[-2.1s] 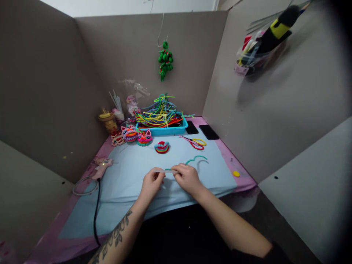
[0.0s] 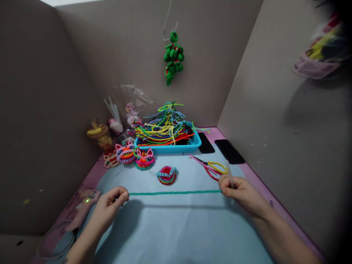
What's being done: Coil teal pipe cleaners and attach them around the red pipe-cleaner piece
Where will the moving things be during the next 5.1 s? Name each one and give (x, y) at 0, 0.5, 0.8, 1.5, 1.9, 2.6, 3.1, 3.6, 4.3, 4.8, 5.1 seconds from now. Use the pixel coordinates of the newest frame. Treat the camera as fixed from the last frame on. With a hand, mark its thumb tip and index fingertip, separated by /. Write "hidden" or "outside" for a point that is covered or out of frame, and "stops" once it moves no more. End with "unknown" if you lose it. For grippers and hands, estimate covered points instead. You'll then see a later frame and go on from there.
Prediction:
long teal pipe cleaner: (175, 193) (198, 193) (197, 192) (184, 196) (215, 227) outside outside outside outside outside outside
short teal pipe cleaner: hidden hidden hidden (158, 153) (169, 180) (155, 246) (170, 238) (173, 242) (171, 239) (174, 242) (174, 243)
translucent white stick: (230, 176) (218, 168) (220, 172) (222, 166) (259, 160) (160, 227) (180, 224) (187, 229) (196, 224) (198, 238) (200, 236)
left hand: (130, 192)/(128, 200) (166, 141)/(167, 143) (173, 142)/(174, 142) (162, 142)/(156, 142) (159, 193)/(153, 186) (146, 254)/(140, 234) (168, 243)/(171, 234) (170, 245)/(174, 249) (171, 243)/(174, 243) (173, 246)/(177, 247) (173, 248)/(177, 247)
right hand: (220, 187)/(227, 193) (212, 176)/(219, 182) (213, 178)/(219, 183) (213, 171)/(213, 175) (245, 165)/(240, 168) (171, 231)/(168, 235) (170, 247)/(174, 222) (172, 262)/(178, 236) (176, 244)/(180, 241) (180, 246)/(178, 248) (179, 247)/(180, 245)

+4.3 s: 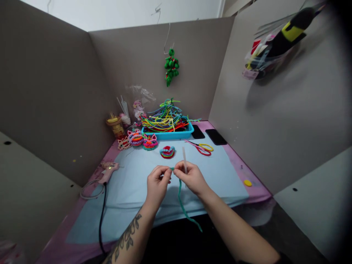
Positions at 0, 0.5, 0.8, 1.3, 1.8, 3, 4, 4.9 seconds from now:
long teal pipe cleaner: (180, 201) (183, 203) (184, 204) (185, 208) (192, 206) hidden (204, 206) (210, 224)
short teal pipe cleaner: (171, 169) (172, 170) (172, 171) (164, 194) (171, 180) (151, 195) (174, 196) (157, 183)
translucent white stick: (185, 161) (186, 166) (187, 166) (171, 196) (177, 163) (164, 200) (169, 178) (164, 192)
left hand: (171, 170)/(172, 172) (172, 171)/(174, 174) (172, 173)/(174, 174) (170, 175)/(170, 182) (169, 176)/(170, 180) (168, 172)/(165, 183) (162, 180)/(167, 180) (170, 174)/(164, 182)
right hand: (174, 170)/(176, 172) (176, 171)/(175, 173) (175, 172)/(176, 172) (177, 180)/(171, 181) (172, 183)/(174, 181) (171, 178)/(172, 182) (171, 180)/(169, 182) (175, 179)/(175, 181)

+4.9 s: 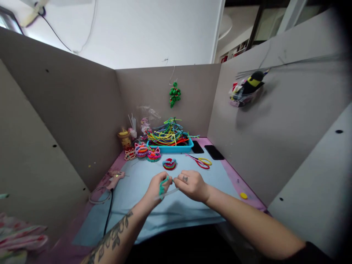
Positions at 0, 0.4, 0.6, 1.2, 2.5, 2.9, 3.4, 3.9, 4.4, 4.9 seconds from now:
long teal pipe cleaner: (206, 221) (209, 229) (210, 233) (198, 235) (192, 235) (196, 227) (202, 225) (192, 226) (182, 227) (181, 202)
short teal pipe cleaner: (162, 186) (164, 184) (169, 177) (165, 173) (172, 180) (169, 183) (162, 183) (169, 176) (171, 180) (173, 169)
translucent white stick: (168, 193) (174, 185) (176, 175) (178, 176) (172, 184) (169, 187) (166, 209) (173, 191) (177, 178) (177, 182)
left hand: (173, 178)/(168, 185) (173, 186)/(170, 190) (173, 190)/(172, 189) (168, 188)/(167, 189) (172, 191)/(172, 195) (171, 193)/(170, 197) (172, 189)/(166, 195) (172, 190)/(170, 192) (170, 195)/(169, 200) (170, 180)/(168, 186)
right hand: (177, 181)/(177, 184) (178, 187)/(177, 191) (176, 192)/(180, 194) (170, 189)/(173, 192) (173, 198)/(177, 197) (173, 199)/(177, 198) (175, 191)/(178, 197) (176, 192)/(177, 196) (172, 200)/(175, 201) (173, 183)/(175, 187)

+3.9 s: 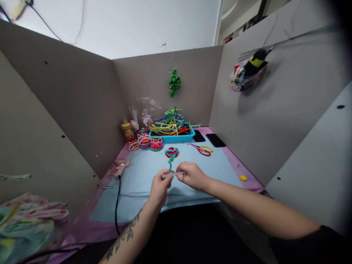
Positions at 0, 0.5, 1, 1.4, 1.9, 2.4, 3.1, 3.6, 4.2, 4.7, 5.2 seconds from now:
long teal pipe cleaner: (193, 201) (184, 202) (182, 182) (184, 162) (193, 153) (192, 152) (176, 148) (171, 150) (170, 143) stops
short teal pipe cleaner: (171, 161) (173, 163) (175, 155) (190, 140) (202, 139) (201, 138) (183, 123) (185, 129) (191, 124) stops
translucent white stick: (175, 174) (178, 162) (179, 166) (194, 150) (208, 148) (205, 148) (183, 128) (182, 130) (189, 125) stops
bright green pipe cleaner: hidden hidden hidden hidden (149, 83) (174, 127) stops
left hand: (174, 173)/(172, 175) (172, 177)/(172, 181) (172, 165)/(170, 170) (154, 135)/(153, 139) (144, 99)/(144, 100) (162, 126)/(165, 126) (179, 126)/(179, 127) (171, 131)/(173, 132) (150, 139)/(149, 141) (148, 138)/(150, 138) (145, 134)/(145, 136)
right hand: (178, 174)/(179, 177) (174, 180)/(177, 181) (175, 167)/(177, 170) (187, 149)/(188, 152) (197, 147)/(198, 150) (196, 144)/(197, 148) (178, 132)/(181, 136) (177, 133)/(178, 137) (181, 128)/(183, 132) stops

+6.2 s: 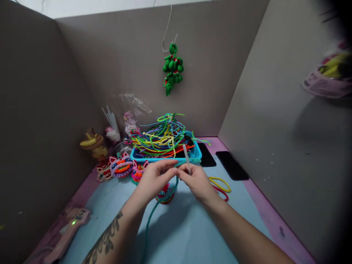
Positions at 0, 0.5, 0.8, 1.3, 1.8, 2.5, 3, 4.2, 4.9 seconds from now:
long teal pipe cleaner: (155, 208) (153, 183) hidden hidden hidden hidden hidden (156, 193) (162, 210)
short teal pipe cleaner: (190, 161) (173, 155) (177, 163) (170, 165) (167, 167) (167, 170) (165, 169) (174, 171) (180, 167)
translucent white stick: (187, 159) (200, 155) (201, 158) (187, 156) (184, 165) (183, 168) (179, 168) (168, 170) (174, 165)
left hand: (179, 170)/(181, 163) (160, 159)/(161, 158) (172, 170)/(174, 165) (164, 167)/(168, 163) (162, 171)/(165, 167) (163, 171)/(167, 169) (162, 170)/(166, 167) (167, 170)/(173, 171) (176, 174)/(178, 175)
right hand: (174, 170)/(180, 177) (185, 160)/(187, 155) (183, 161)/(183, 161) (197, 160)/(193, 163) (203, 165)/(197, 165) (204, 165)/(197, 167) (194, 169)/(190, 169) (181, 174)/(177, 172) (185, 169)/(182, 171)

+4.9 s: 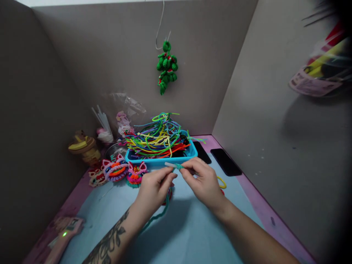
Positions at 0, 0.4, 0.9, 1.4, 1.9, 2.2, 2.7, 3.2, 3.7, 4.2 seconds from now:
long teal pipe cleaner: (162, 213) (172, 220) (166, 220) (157, 221) (150, 217) (145, 214) (140, 220) (144, 212) (126, 199) (116, 221)
short teal pipe cleaner: (179, 167) (177, 168) (175, 171) (175, 171) (176, 172) (174, 173) (174, 174) (175, 172) (178, 166) (179, 166)
translucent white stick: (173, 166) (170, 168) (175, 171) (169, 170) (173, 172) (172, 172) (172, 173) (170, 169) (174, 163) (174, 165)
left hand: (174, 175)/(177, 176) (176, 173)/(178, 179) (173, 169)/(173, 177) (171, 172)/(173, 172) (173, 173)/(173, 174) (171, 174)/(172, 175) (173, 176)/(173, 178) (172, 173)/(172, 175) (171, 171)/(172, 170) (172, 170)/(173, 175)
right hand: (184, 169)/(181, 172) (184, 173)/(178, 168) (181, 173)/(175, 172) (179, 173)/(180, 177) (176, 178)/(178, 177) (178, 176)/(177, 176) (176, 176)/(177, 178) (179, 173)/(173, 174) (182, 167)/(184, 172) (183, 167)/(184, 171)

